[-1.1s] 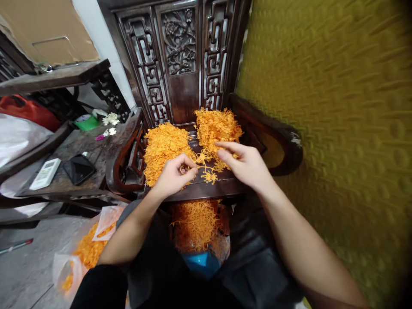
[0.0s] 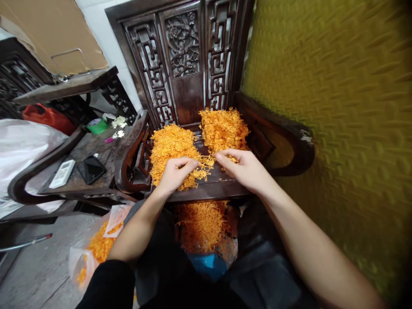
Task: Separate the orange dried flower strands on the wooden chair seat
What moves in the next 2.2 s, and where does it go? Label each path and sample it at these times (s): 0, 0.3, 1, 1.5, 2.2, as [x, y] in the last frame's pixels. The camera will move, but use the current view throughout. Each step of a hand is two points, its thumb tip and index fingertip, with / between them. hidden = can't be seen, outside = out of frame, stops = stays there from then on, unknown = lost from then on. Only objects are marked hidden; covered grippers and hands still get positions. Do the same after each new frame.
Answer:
orange flower sprig: [203, 169] [190, 167] [187, 168] [194, 169] [190, 193]
left hand: [200, 163]/[202, 167] [188, 157]/[189, 166] [175, 145]/[179, 148] [191, 155]/[195, 156] [153, 159]/[156, 163]
right hand: [212, 159]/[211, 162] [245, 132]/[239, 142] [191, 181]/[194, 189] [189, 168]/[191, 168] [211, 149]/[215, 151]

